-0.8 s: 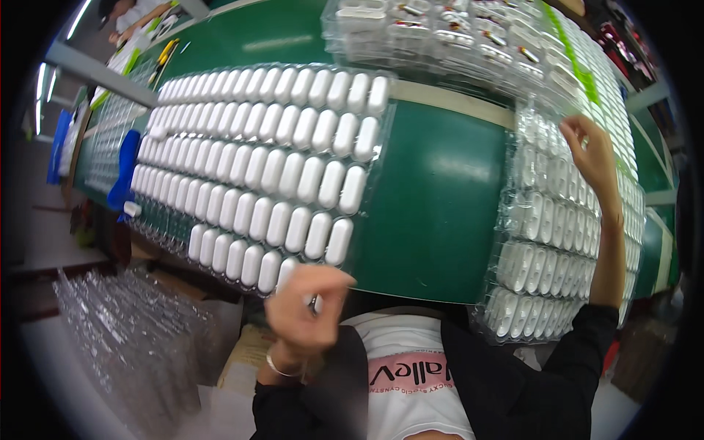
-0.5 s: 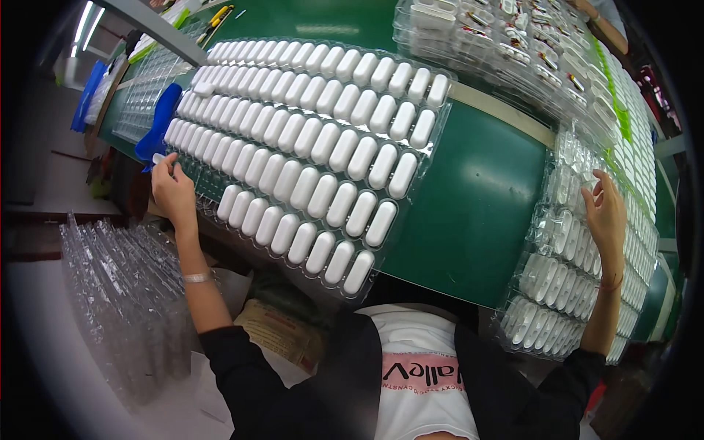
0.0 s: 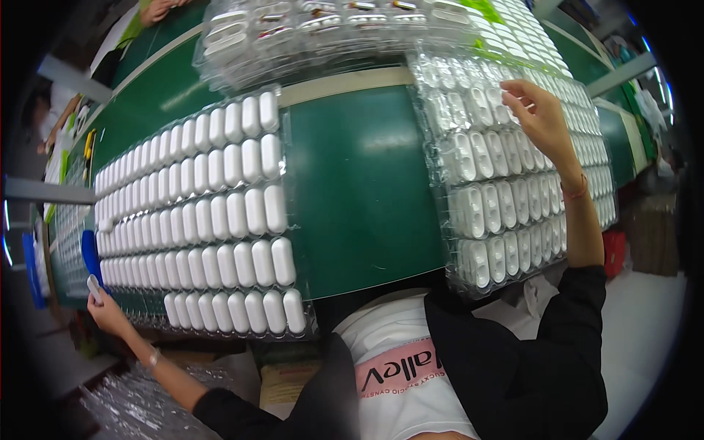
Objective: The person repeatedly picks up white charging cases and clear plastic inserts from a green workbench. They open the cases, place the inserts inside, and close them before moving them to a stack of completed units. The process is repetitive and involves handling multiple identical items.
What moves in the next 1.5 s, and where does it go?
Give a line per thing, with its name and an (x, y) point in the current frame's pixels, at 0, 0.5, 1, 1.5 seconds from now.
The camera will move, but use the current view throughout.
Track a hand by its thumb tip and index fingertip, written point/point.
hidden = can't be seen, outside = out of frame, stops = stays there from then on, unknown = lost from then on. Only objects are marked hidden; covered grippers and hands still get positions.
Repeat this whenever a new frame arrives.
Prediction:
white charging case: (95, 288) (371, 254) (394, 212) (410, 219)
white molded earbud insert: (499, 104) (491, 103) (426, 164) (405, 180)
left hand: (100, 290)/(95, 293) (343, 240)/(342, 225) (393, 228)/(369, 197) (376, 214)/(373, 197)
right hand: (505, 97)/(503, 89) (481, 104)/(487, 101) (428, 168)/(427, 164) (416, 198)/(401, 173)

